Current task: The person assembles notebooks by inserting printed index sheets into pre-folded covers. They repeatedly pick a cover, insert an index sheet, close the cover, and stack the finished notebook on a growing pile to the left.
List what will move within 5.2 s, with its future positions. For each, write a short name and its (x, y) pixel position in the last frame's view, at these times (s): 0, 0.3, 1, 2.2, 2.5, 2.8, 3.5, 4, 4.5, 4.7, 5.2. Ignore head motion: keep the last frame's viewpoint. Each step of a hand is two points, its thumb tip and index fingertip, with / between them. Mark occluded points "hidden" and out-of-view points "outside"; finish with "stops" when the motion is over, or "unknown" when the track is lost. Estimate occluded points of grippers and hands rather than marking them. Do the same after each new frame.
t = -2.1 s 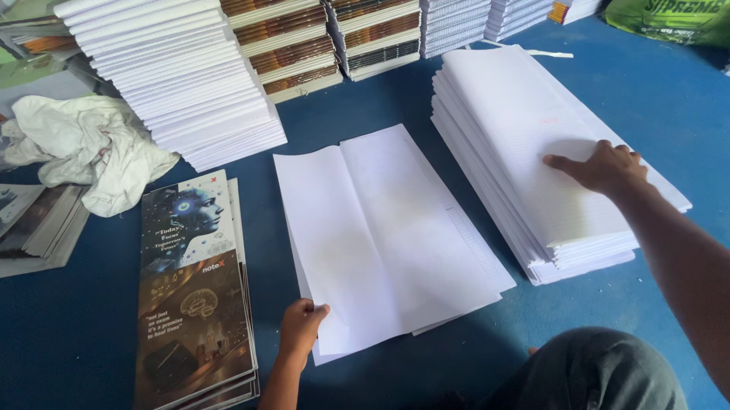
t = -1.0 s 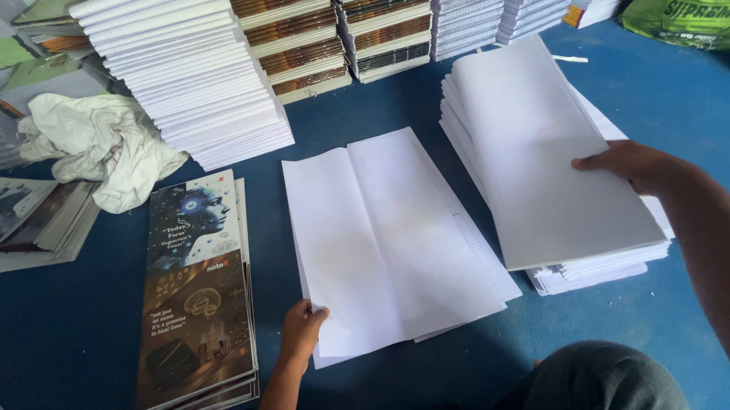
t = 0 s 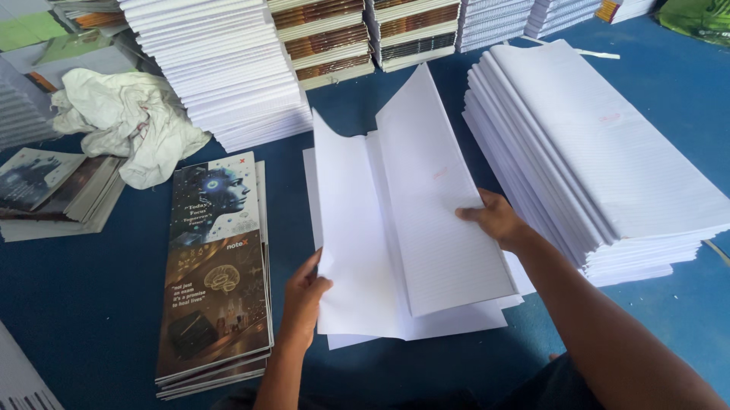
white printed index sheet: (371, 239) (377, 229) (422, 219) (400, 215) (397, 214) (397, 212) (396, 215) (391, 217) (398, 230) (401, 232) (404, 240)
left hand: (332, 282)/(328, 250) (368, 268)/(366, 231) (382, 268)/(367, 253) (353, 241)/(351, 227) (347, 241)/(351, 226) (347, 239)/(349, 225) (348, 237)/(360, 231) (359, 239)/(367, 235) (359, 234)/(367, 228) (360, 233)/(368, 228) (364, 246)/(371, 246)
right hand: (457, 211)/(460, 200) (451, 220)/(457, 210) (451, 220)/(448, 219) (428, 219)/(422, 215) (426, 223)/(424, 216) (429, 222)/(424, 219) (427, 220)/(423, 217) (427, 223)/(422, 216) (458, 214)/(440, 234) (454, 245)/(440, 253) (453, 198)/(437, 229)

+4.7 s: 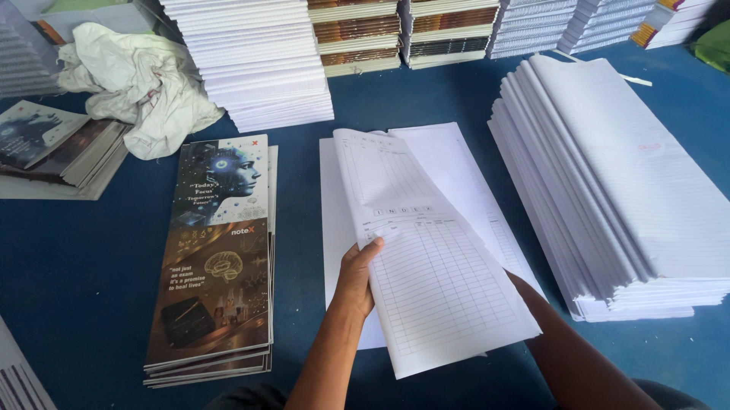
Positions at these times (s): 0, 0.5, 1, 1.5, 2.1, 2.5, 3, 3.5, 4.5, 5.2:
white printed index sheet: (420, 241) (422, 251) (417, 256) (429, 225) (428, 242) (431, 240) (430, 242) (429, 242) (430, 241) (434, 237)
printed noteX notebook cover: (216, 239) (216, 239) (216, 239) (216, 239) (216, 239) (216, 239) (216, 239) (224, 238) (241, 231) (253, 221)
left hand: (382, 241)/(387, 234) (381, 254)/(386, 252) (383, 269)/(387, 267) (392, 265)/(394, 259) (402, 290)/(401, 283) (383, 280)/(379, 291) (295, 262)/(287, 262) (292, 280)/(243, 259) (297, 278)/(289, 255) (304, 262)/(288, 225)
right hand: (472, 261)/(454, 267) (480, 213)/(456, 242) (434, 265)/(430, 266) (444, 243)/(450, 233) (444, 259)/(448, 256) (447, 262)/(454, 254) (448, 265)/(452, 259) (447, 264)/(452, 258) (446, 266)/(452, 259) (449, 258)/(456, 250)

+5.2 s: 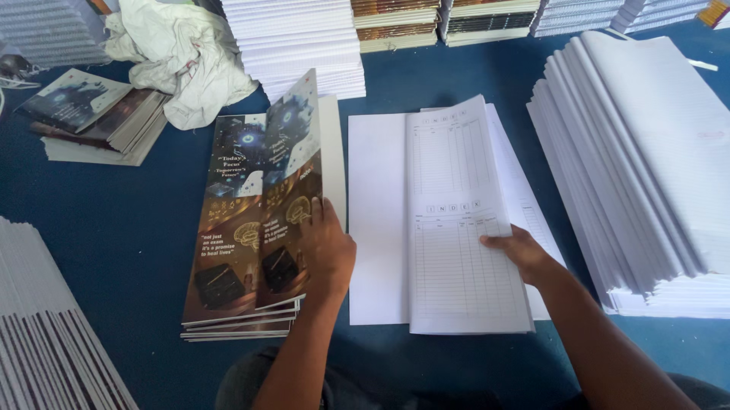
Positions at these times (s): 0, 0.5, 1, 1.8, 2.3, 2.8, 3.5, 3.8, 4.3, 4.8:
white printed index sheet: (463, 216) (487, 203) (506, 187) (486, 192) hidden hidden hidden hidden hidden hidden
printed noteX notebook cover: (290, 191) (357, 196) (396, 196) (423, 198) (441, 201) (439, 204) (432, 199) (432, 199) (435, 197) (435, 193)
left hand: (335, 234)/(322, 198) (394, 245)/(386, 209) (434, 246)/(430, 214) (485, 246)/(472, 219) (504, 262)/(499, 231) (388, 235)/(380, 219) (385, 233)/(382, 218) (385, 233)/(383, 217) (386, 232)/(384, 213) (394, 225)/(382, 209)
right hand: (478, 238)/(486, 231) (510, 220)/(512, 211) (529, 211)/(538, 201) (486, 228)/(482, 219) (480, 231)/(473, 223) (474, 231)/(467, 219) (474, 227)/(468, 220) (473, 226)/(467, 220) (471, 236)/(466, 224) (476, 231)/(469, 224)

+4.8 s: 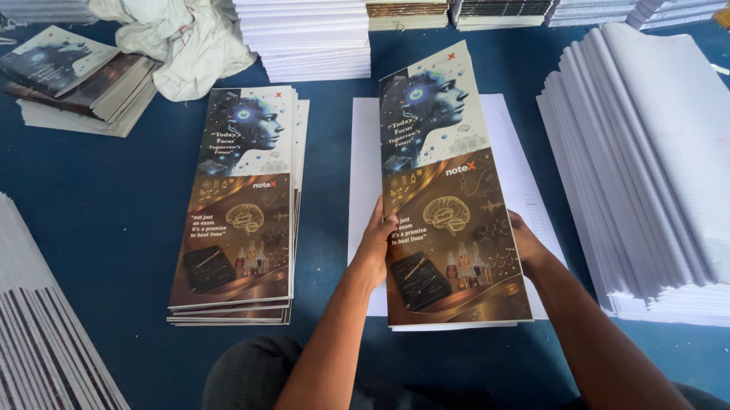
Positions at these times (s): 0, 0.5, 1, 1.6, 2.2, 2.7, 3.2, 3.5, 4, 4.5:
printed noteX notebook cover: (445, 184) (445, 183) (445, 197) (440, 198) (443, 201) (442, 201) (439, 202) (438, 202) (434, 203) (387, 186)
left hand: (398, 215)/(384, 197) (410, 219)/(387, 190) (409, 226)/(391, 200) (405, 227)/(392, 201) (407, 226)/(403, 215) (404, 232)/(409, 231) (405, 256)/(407, 252) (404, 257)/(408, 252) (401, 254)/(398, 249) (342, 239)/(339, 233)
right hand: (482, 226)/(475, 218) (484, 230)/(479, 218) (481, 228)/(477, 223) (485, 229)/(480, 214) (475, 241)/(473, 246) (473, 241)/(472, 243) (470, 245)/(471, 254) (481, 257)/(477, 260) (480, 272)/(477, 267) (444, 263)/(437, 251)

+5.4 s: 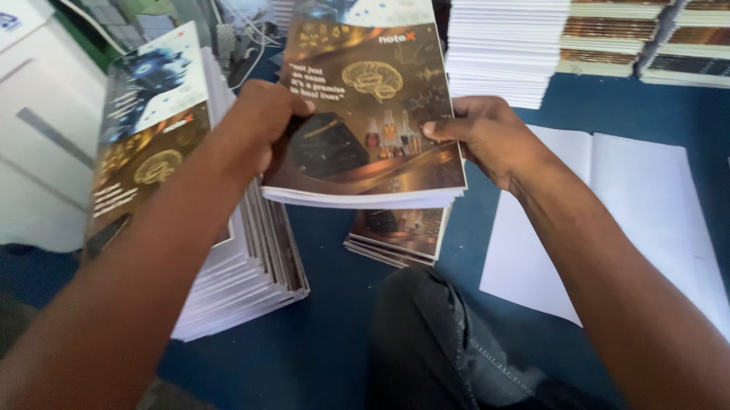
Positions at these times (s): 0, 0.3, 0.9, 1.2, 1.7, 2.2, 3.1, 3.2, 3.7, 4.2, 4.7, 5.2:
printed noteX notebook cover: (365, 57) (222, 61) (121, 119) (138, 134) (148, 137) (150, 141) (139, 124) (136, 119) (161, 120) hidden hidden hidden
white printed index sheet: (599, 216) (599, 216) (599, 216) (599, 216) (599, 216) (599, 216) (599, 216) (599, 216) (599, 216) (599, 216) (605, 216) (615, 213)
left hand: (309, 101)/(312, 104) (187, 106)/(194, 105) (101, 175)/(108, 176) (118, 190)/(123, 193) (124, 195)/(108, 198) (128, 204)/(116, 180) (179, 152)/(180, 136) (204, 131)/(212, 116) (433, 112)/(444, 98) (514, 220)/(509, 211) (508, 241)/(495, 248) (530, 238)/(527, 246)
right hand: (428, 129)/(422, 123) (315, 118)/(313, 114) (214, 162)/(218, 162) (224, 177)/(227, 179) (226, 189)/(231, 190) (227, 194)/(237, 170) (275, 141)/(285, 157) (303, 135)/(312, 152) (475, 157)/(472, 163) (578, 243)/(583, 239) (563, 285)/(572, 271) (553, 275)/(559, 254)

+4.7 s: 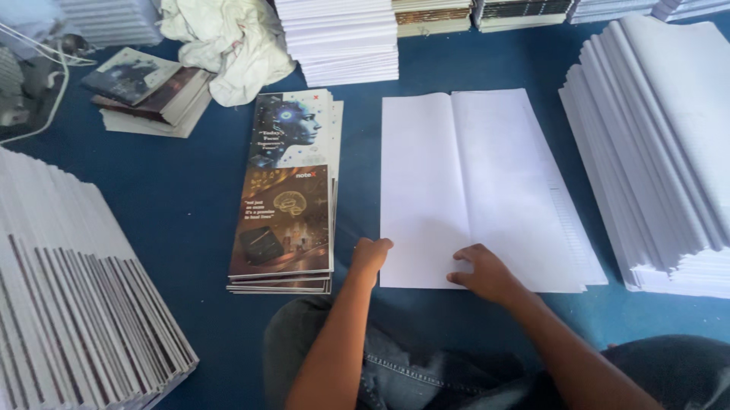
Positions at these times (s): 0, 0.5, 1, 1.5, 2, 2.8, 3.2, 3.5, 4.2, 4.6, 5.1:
folded bundle of ruled paper: (687, 120) (687, 120) (687, 120) (687, 120) (687, 120) outside outside outside outside outside outside
left hand: (391, 243)/(384, 250) (408, 238)/(410, 243) (409, 231)/(411, 242) (402, 223)/(387, 229) (411, 238)/(407, 231) (410, 239)/(407, 234) (412, 240)/(410, 236) stops
right hand: (449, 277)/(455, 256) (431, 279)/(433, 253) (434, 258)/(435, 254) (432, 257)/(443, 259) (441, 250)/(446, 247) (665, 166)/(687, 147) (693, 189)/(716, 176) (702, 189)/(723, 178) (707, 191)/(727, 177) (692, 190)/(714, 186) outside

